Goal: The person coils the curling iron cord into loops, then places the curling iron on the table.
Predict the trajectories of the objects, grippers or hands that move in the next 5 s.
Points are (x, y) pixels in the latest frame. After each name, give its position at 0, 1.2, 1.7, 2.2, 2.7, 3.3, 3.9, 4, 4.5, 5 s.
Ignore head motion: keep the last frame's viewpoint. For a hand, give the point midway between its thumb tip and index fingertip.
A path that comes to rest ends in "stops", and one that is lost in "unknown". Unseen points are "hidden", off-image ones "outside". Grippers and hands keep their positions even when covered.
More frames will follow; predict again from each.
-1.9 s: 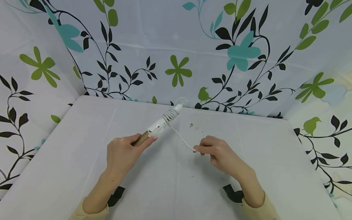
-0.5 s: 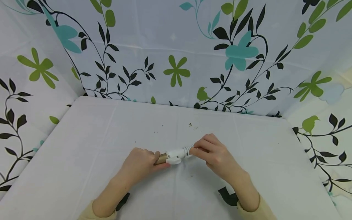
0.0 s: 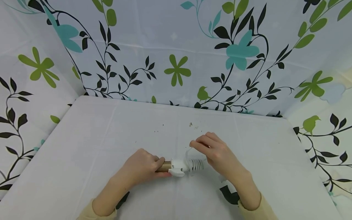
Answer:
white and gold curling iron with cord: (179, 166) (178, 162) (181, 161) (182, 157) (174, 140) (168, 134) (167, 133) (165, 132) (159, 126) (162, 132)
left hand: (162, 170) (158, 164) (163, 165) (166, 164) (163, 152) (158, 145) (154, 146) (153, 144) (147, 138) (149, 147)
right hand: (194, 145) (204, 136) (202, 136) (196, 141) (195, 141) (189, 151) (193, 148) (193, 146) (197, 138) (196, 144)

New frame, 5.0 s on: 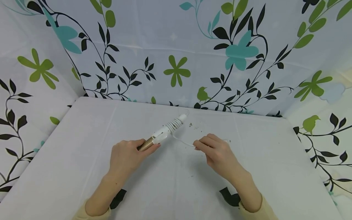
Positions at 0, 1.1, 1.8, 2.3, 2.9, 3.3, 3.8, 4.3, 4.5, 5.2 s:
white and gold curling iron with cord: (162, 134) (179, 164) (182, 170) (184, 173) (184, 169) (185, 167) (181, 153) (173, 142) (172, 141) (166, 136)
left hand: (149, 149) (160, 172) (163, 176) (164, 180) (167, 177) (167, 175) (167, 163) (161, 153) (160, 153) (155, 149)
right hand: (196, 146) (195, 146) (194, 146) (201, 148) (196, 147) (194, 146) (193, 145) (189, 154) (188, 153) (190, 149)

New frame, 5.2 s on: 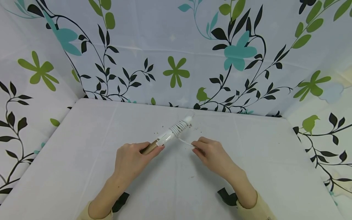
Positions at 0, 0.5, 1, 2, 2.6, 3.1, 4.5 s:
white and gold curling iron with cord: (166, 137) (169, 146) (174, 156) (184, 180) (183, 160) (178, 150) (176, 156)
left hand: (155, 149) (154, 159) (157, 168) (165, 185) (168, 167) (165, 161) (162, 161)
right hand: (189, 150) (194, 150) (192, 149) (194, 168) (191, 147) (189, 152) (187, 167)

